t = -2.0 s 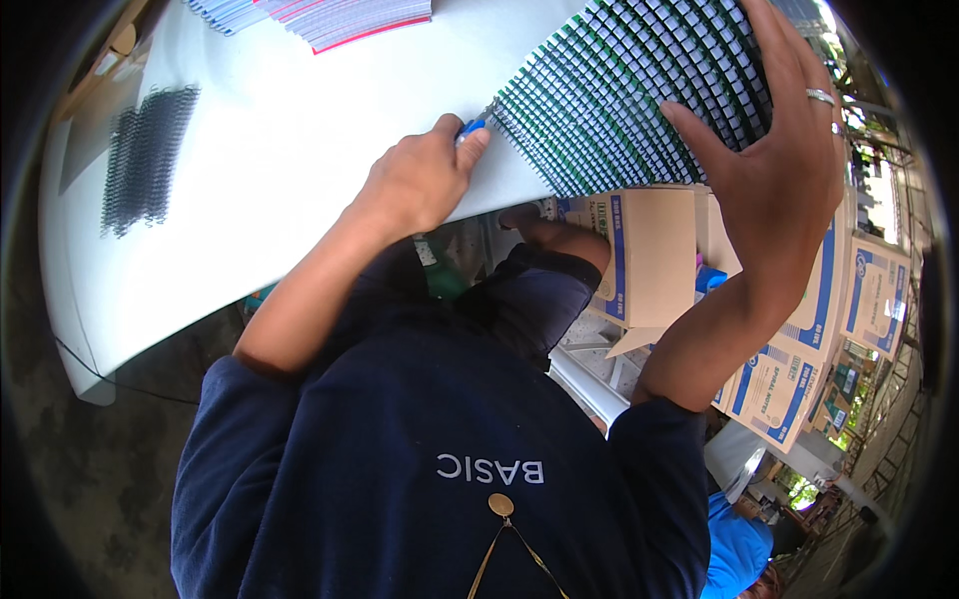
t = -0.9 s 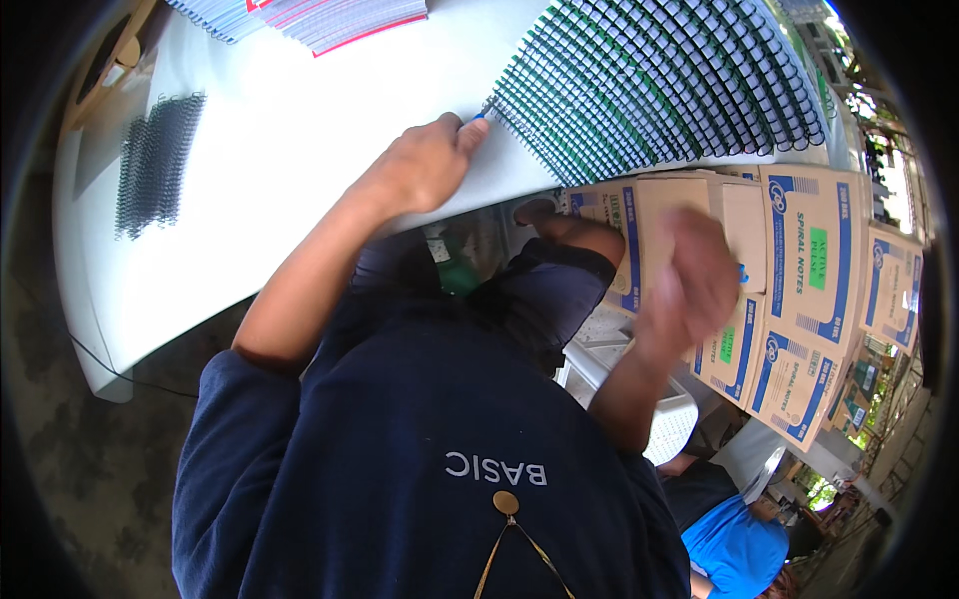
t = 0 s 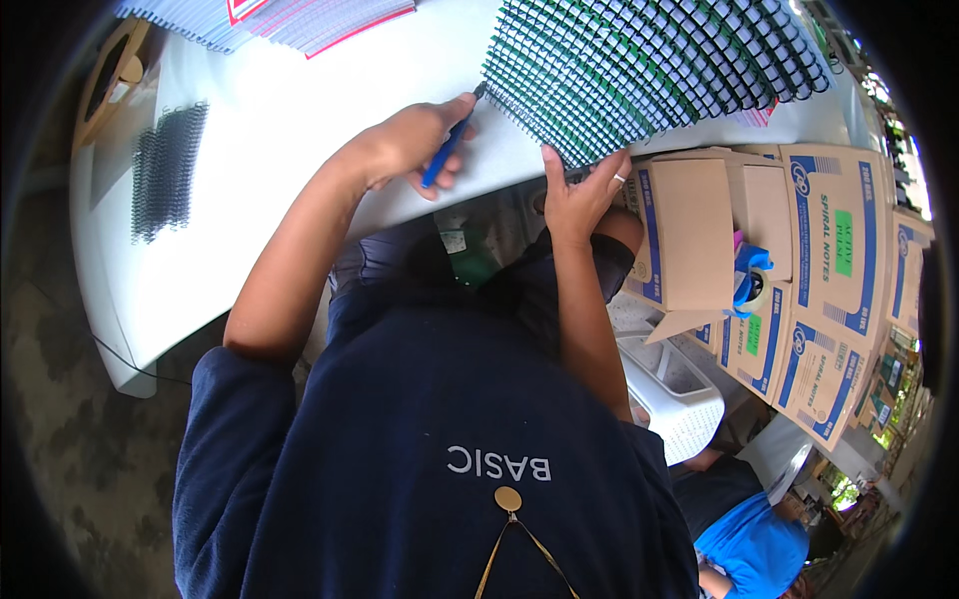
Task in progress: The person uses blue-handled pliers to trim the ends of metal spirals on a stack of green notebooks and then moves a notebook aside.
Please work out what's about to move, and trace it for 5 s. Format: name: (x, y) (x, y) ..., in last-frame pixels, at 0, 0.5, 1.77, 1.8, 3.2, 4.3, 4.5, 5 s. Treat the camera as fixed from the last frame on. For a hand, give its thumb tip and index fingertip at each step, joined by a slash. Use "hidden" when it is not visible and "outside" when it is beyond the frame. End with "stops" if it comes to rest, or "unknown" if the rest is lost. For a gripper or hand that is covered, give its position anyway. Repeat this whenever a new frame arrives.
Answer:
blue-handled pliers: (454, 135) (446, 123) (341, 66) (337, 64) (320, 82) stops
stack of green spiral notebooks: (632, 72) (632, 72) (632, 72) (632, 72) (502, 22) (495, 29) (509, 31) (601, 29)
left hand: (469, 95)/(468, 140) (446, 80)/(480, 132) (364, 77)/(335, 43) (380, 80)/(356, 51) (433, 1)/(463, 17) (338, 80)/(378, 81) (379, 70)/(411, 76) outside/(439, 4)
right hand: (539, 150)/(626, 133) (537, 147)/(626, 130) (695, 116)/(658, 95) (688, 103)/(651, 85) (572, 92)/(609, 81) (589, 49)/(562, 31) (586, 70)/(556, 51) (663, 147)/(677, 102)

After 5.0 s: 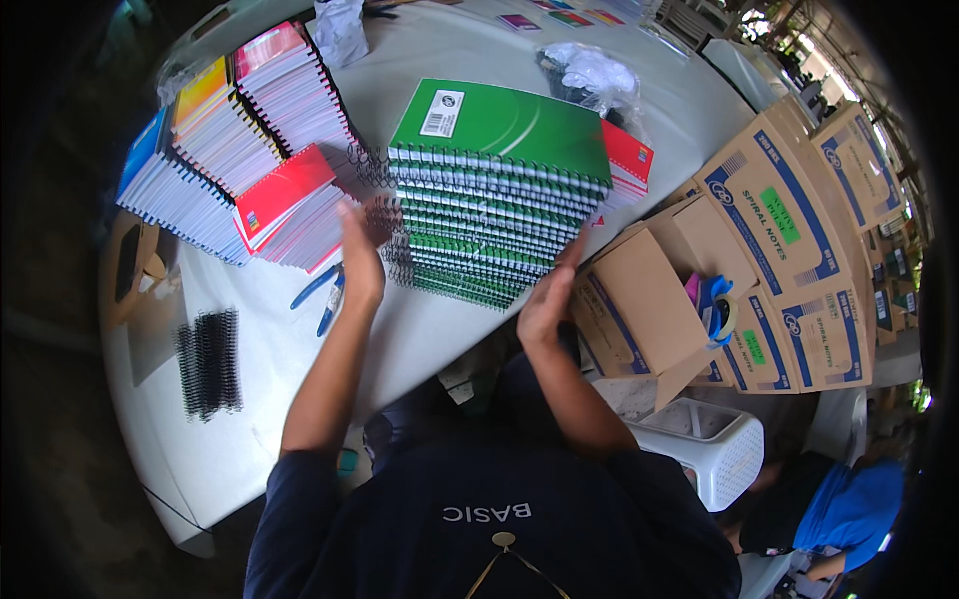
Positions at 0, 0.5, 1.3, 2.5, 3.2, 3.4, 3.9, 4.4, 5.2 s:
blue-handled pliers: (324, 294) (324, 294) (324, 294) (420, 328) (429, 323) (428, 331) (429, 327) stops
left hand: (350, 209)/(386, 209) (357, 179)/(392, 208) (328, 154)/(334, 147) (400, 307)/(439, 306) (411, 298)/(449, 310) (409, 301)/(450, 317) (410, 296)/(451, 316) (408, 293)/(453, 307) (408, 295)/(454, 307)
right hand: (565, 269)/(573, 219) (504, 241)/(567, 183) (587, 207)/(640, 143) (420, 274)/(412, 258) (421, 268)/(412, 260) (420, 264)/(417, 257) (421, 261)/(418, 258) (418, 257)/(418, 255) (419, 248)/(421, 249)

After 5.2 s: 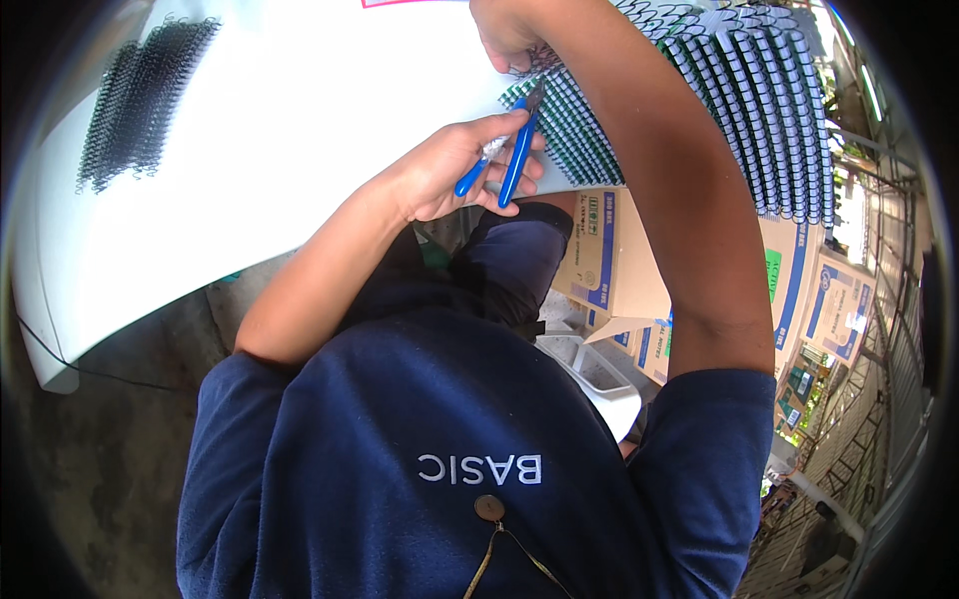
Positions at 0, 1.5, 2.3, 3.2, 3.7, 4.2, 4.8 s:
blue-handled pliers: (511, 145) (532, 143) (549, 141) (574, 133) (578, 127) (580, 133) (594, 135)
bunch of black spiral offcuts: (535, 60) (554, 54) (552, 42) (582, 29) (588, 25) (593, 28) (599, 31)
left hand: (513, 103)/(543, 149) (527, 101)/(553, 151) (537, 87)/(568, 143) (553, 74)/(587, 136) (563, 77)/(588, 139) (548, 84)/(591, 140) (559, 81)/(598, 142)
right hand: (535, 65)/(531, 68) (553, 68)/(558, 69) (551, 54)/(524, 56) (577, 54)/(560, 47) (594, 55)/(574, 40) (592, 45)/(564, 19) (596, 47)/(553, 41)

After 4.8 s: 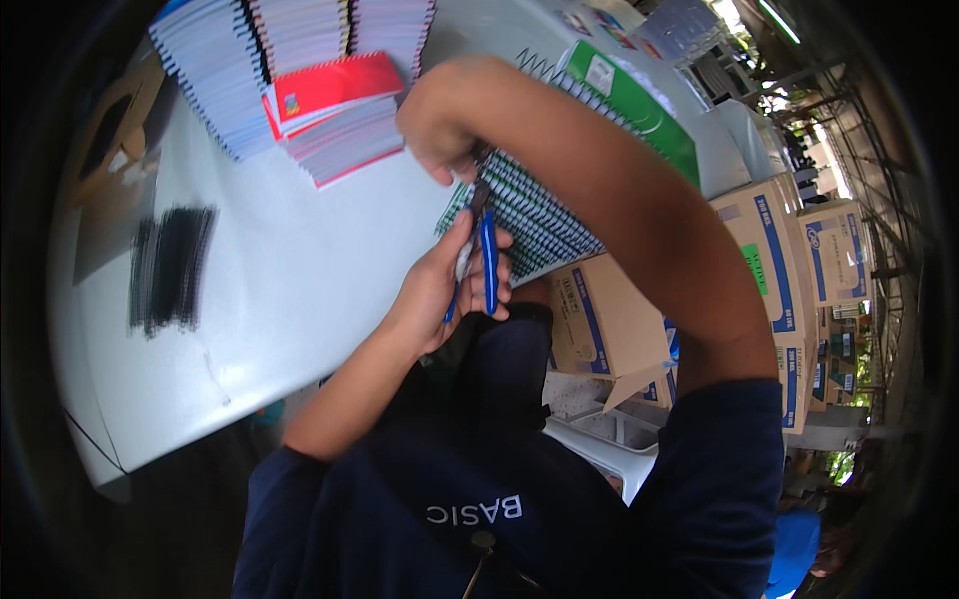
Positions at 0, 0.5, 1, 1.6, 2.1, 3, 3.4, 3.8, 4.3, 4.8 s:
blue-handled pliers: (481, 247) (484, 246) (486, 238) (480, 235) (493, 242) (492, 230) (491, 230) (496, 221) stops
bunch of black spiral offcuts: (477, 153) (481, 147) (481, 145) (478, 143) (498, 120) (498, 127) (493, 126) (494, 126) (497, 121) (506, 109)
left hand: (454, 212)/(504, 244) (457, 212)/(517, 244) (456, 199)/(515, 231) (439, 197)/(510, 233) (464, 199)/(532, 238) (460, 190)/(519, 235) (456, 193)/(518, 236) (456, 179)/(535, 217) (464, 176)/(540, 218) (465, 176)/(534, 219)
right hand: (477, 169)/(449, 176) (478, 164)/(452, 163) (478, 160)/(454, 163) (468, 151)/(446, 160) (493, 135)/(486, 131) (505, 134)/(510, 116) (508, 124)/(528, 108) (500, 132)/(507, 121) (507, 134)/(508, 125) (496, 121)/(492, 112)

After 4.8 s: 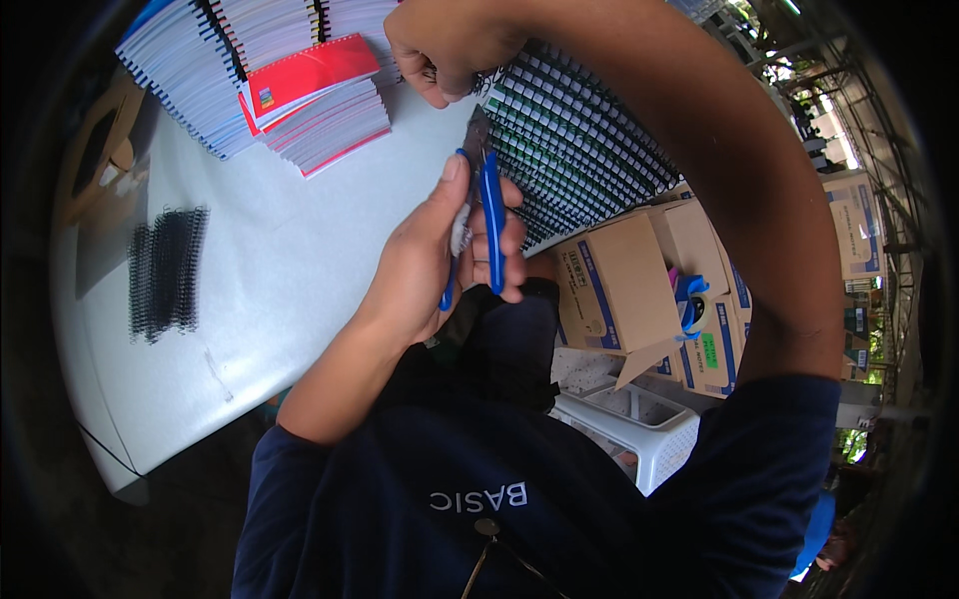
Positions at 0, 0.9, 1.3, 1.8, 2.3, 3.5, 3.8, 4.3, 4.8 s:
blue-handled pliers: (479, 199) (517, 178) (528, 175) (551, 166) (562, 190) (435, 183) (407, 234) (369, 238) (426, 237)
bunch of black spiral offcuts: (479, 78) hidden hidden (421, 69) (417, 67) (725, 40) (691, 92) (632, 102) hidden
left hand: (440, 152)/(520, 193) (453, 128)/(535, 175) (453, 113)/(547, 156) (446, 105)/(552, 149) (453, 119)/(560, 168) (369, 172)/(458, 148) (443, 248)/(414, 217) (405, 230)/(354, 216) (438, 232)/(423, 213)
right hand: (469, 91)/(467, 83) (427, 90)/(428, 75) (396, 73)/(384, 50) (390, 64)/(395, 55) (375, 61)/(383, 57) outside (694, 68)/(684, 60) (626, 106)/(622, 95) (777, 179)/(775, 167)

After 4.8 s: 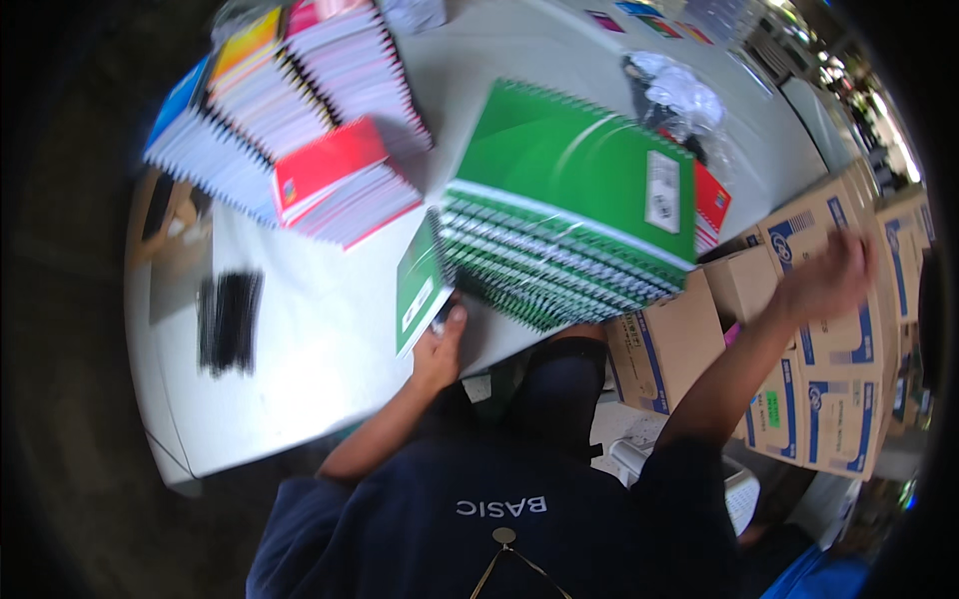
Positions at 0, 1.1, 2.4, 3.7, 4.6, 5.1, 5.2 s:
blue-handled pliers: (442, 319) (283, 361) (283, 361) (283, 361) (283, 361) (283, 361) (287, 346)
green spiral notebook: (423, 282) (440, 318) (709, 223) (582, 81) (563, 143) (561, 147) (553, 147)
left hand: (460, 310)/(449, 289) (410, 283)/(415, 256) (508, 314)/(409, 60) (513, 79)/(520, 49) (284, 199)/(276, 163) (355, 329)/(324, 290) (357, 335)/(327, 303)
right hand: (829, 224)/(826, 206) (482, 302)/(470, 289) (864, 315)/(854, 193) (592, 110)/(606, 60) (519, 229)/(527, 178) (520, 221)/(551, 187) (516, 219)/(546, 186)

